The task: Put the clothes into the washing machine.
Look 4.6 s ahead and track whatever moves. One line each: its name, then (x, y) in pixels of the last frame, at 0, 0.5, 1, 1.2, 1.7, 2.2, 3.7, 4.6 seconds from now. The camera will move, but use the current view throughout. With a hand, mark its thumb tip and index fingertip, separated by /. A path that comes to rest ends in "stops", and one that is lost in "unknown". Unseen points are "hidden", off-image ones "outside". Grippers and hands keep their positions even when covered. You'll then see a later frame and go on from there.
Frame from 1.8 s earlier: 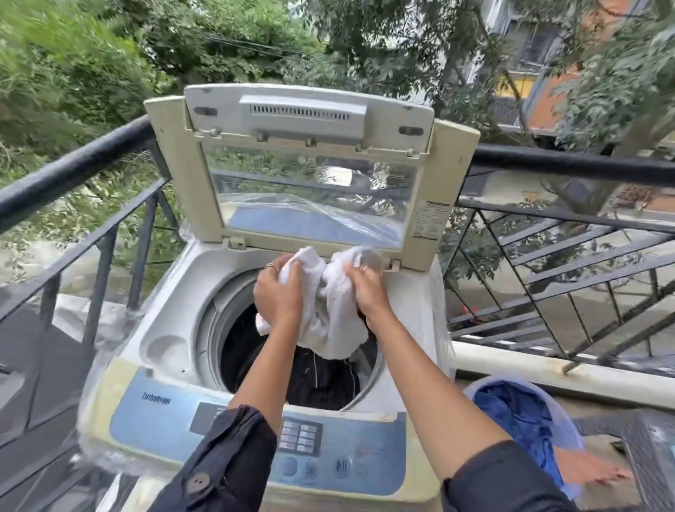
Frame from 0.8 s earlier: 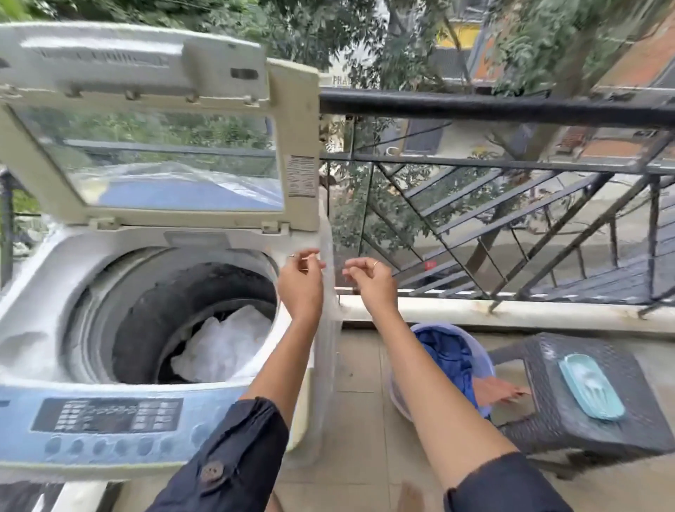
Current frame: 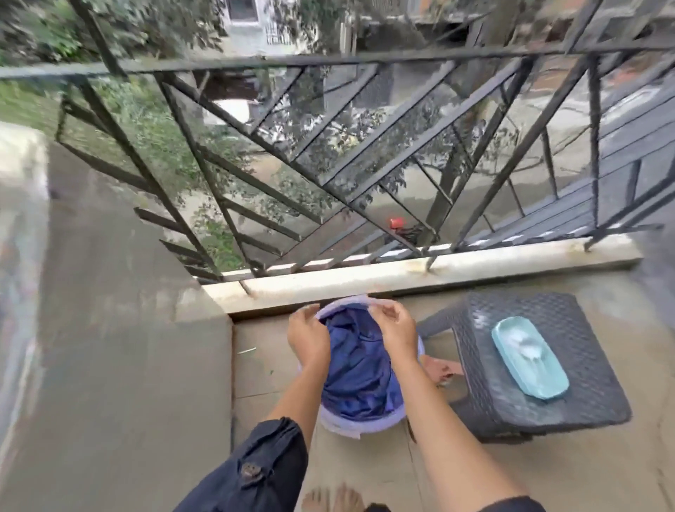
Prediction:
blue garment: (359, 364) (354, 359) (361, 353) (370, 351) (379, 332) (366, 292) outside outside
left hand: (311, 323)/(317, 307) (335, 342)/(312, 340) (349, 341)/(334, 344) (359, 341)/(352, 340) (355, 308)/(360, 326) (330, 241)/(315, 281) outside outside
right hand: (370, 307)/(373, 305) (363, 342)/(385, 339) (356, 340)/(374, 349) (365, 337)/(372, 344) (376, 318)/(382, 326) (372, 265)/(380, 269) outside outside

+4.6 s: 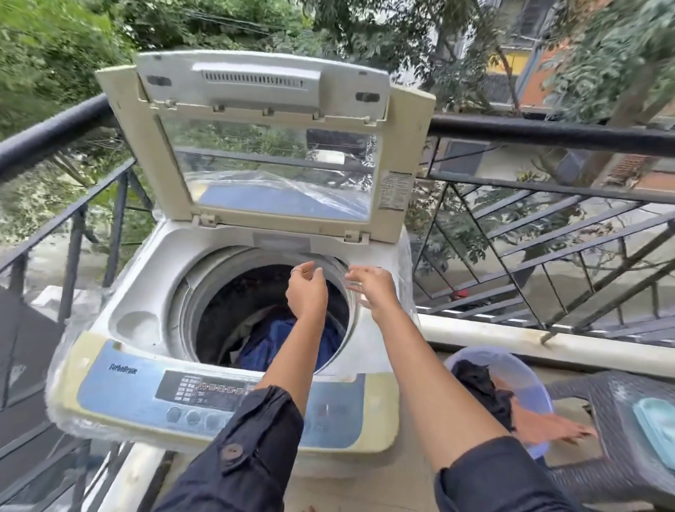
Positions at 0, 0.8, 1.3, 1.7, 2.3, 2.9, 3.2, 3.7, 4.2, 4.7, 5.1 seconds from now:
black garment: (483, 389) (483, 389) (483, 389) (474, 399) (482, 392) (526, 349) (552, 329) (554, 290) (450, 240) (298, 232) (255, 257)
left hand: (316, 270)/(314, 265) (519, 321)/(522, 315) (491, 351)/(487, 349) (464, 386)/(446, 375) (470, 375)/(466, 378) (506, 332)/(498, 338) (521, 306)/(512, 317) (512, 256)/(497, 270) (406, 216)/(404, 233) (262, 212)/(268, 231) (221, 236)/(227, 255)
right hand: (347, 274)/(345, 269) (537, 329)/(537, 323) (508, 367)/(506, 365) (479, 391)/(502, 395) (481, 383)/(494, 387) (533, 337)/(532, 341) (562, 314)/(567, 326) (566, 264)/(533, 270) (451, 225)/(431, 227) (305, 219)/(310, 225) (265, 254)/(276, 252)

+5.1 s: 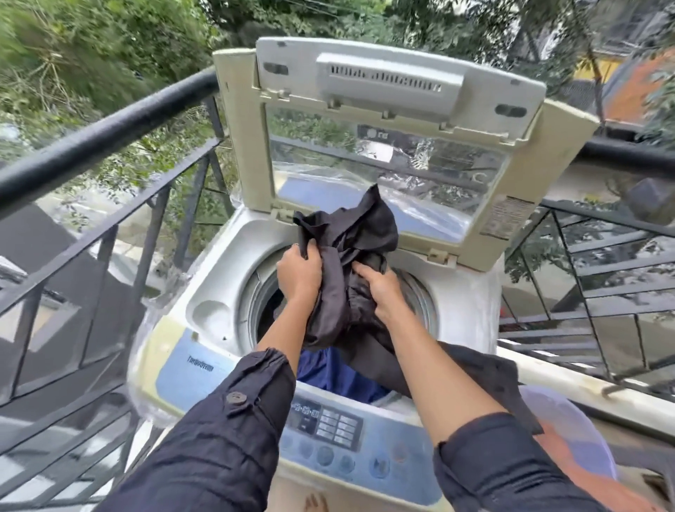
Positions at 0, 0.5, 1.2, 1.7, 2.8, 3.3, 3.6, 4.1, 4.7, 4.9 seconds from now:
black garment: (343, 269) (333, 289) (332, 332) stops
salmon-orange garment: (585, 473) (585, 473) (585, 473) (585, 473) (585, 473) (554, 446) (563, 446) (580, 446) outside outside
left hand: (309, 240)/(309, 260) (308, 272)/(303, 273) (334, 271)/(331, 266) (463, 277)/(460, 276) (559, 407)/(545, 396) (516, 433)/(482, 421) unknown
right hand: (350, 265)/(358, 263) (337, 288)/(350, 282) (363, 283)/(369, 275) (508, 290)/(506, 290) (590, 430)/(589, 430) (536, 435)/(555, 451) unknown

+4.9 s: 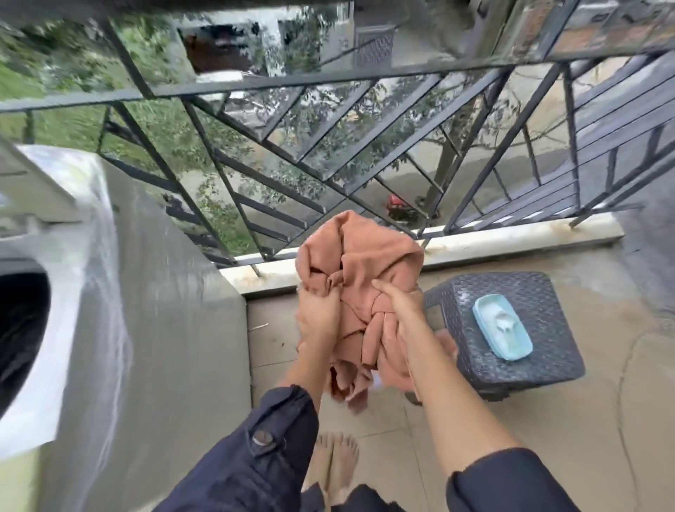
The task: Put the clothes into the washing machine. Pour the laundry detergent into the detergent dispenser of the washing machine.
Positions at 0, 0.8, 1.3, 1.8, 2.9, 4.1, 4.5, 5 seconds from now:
salmon-orange garment: (361, 296) (199, 269) outside outside outside outside stops
left hand: (340, 280)/(313, 285) (151, 246)/(147, 254) outside outside outside outside outside outside
right hand: (370, 278)/(393, 287) (192, 233)/(271, 248) outside outside outside outside outside outside

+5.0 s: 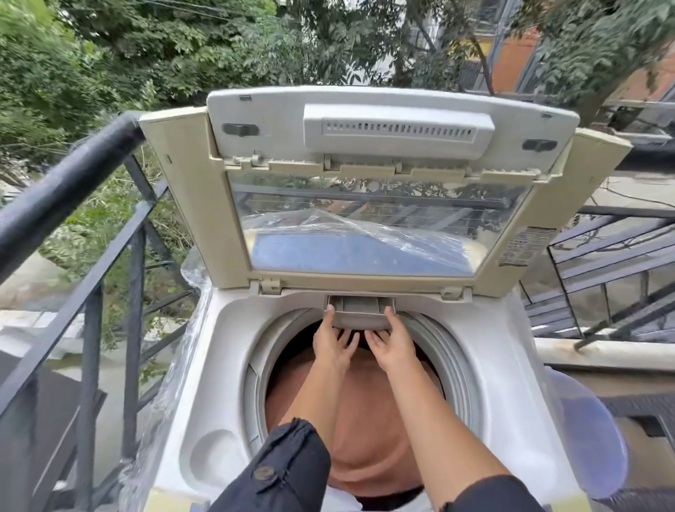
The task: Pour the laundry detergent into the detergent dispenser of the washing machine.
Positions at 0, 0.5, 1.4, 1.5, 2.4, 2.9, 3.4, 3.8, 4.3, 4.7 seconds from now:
left hand: (336, 305)/(337, 312) (334, 319)/(337, 325) (333, 342)/(347, 335) (343, 341)/(352, 335) (640, 404)/(628, 394) outside outside outside outside outside
right hand: (381, 307)/(379, 315) (378, 322)/(377, 326) (388, 327)/(388, 332) (395, 327)/(396, 329) outside outside outside outside outside outside

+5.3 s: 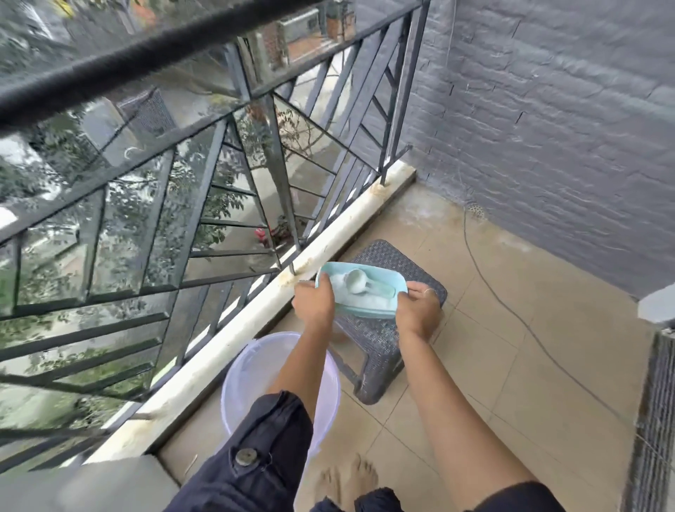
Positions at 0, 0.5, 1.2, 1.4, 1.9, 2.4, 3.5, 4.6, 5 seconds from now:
light blue detergent tub: (362, 289) (294, 344) outside outside outside outside outside outside outside
small pale green scoop: (356, 281) (356, 281) (356, 281) (356, 281) (356, 281) outside outside outside hidden
left hand: (321, 273)/(319, 287) (209, 340)/(223, 334) outside outside unknown
right hand: (405, 298)/(402, 285) (359, 328)/(357, 325) outside outside outside outside outside outside unknown

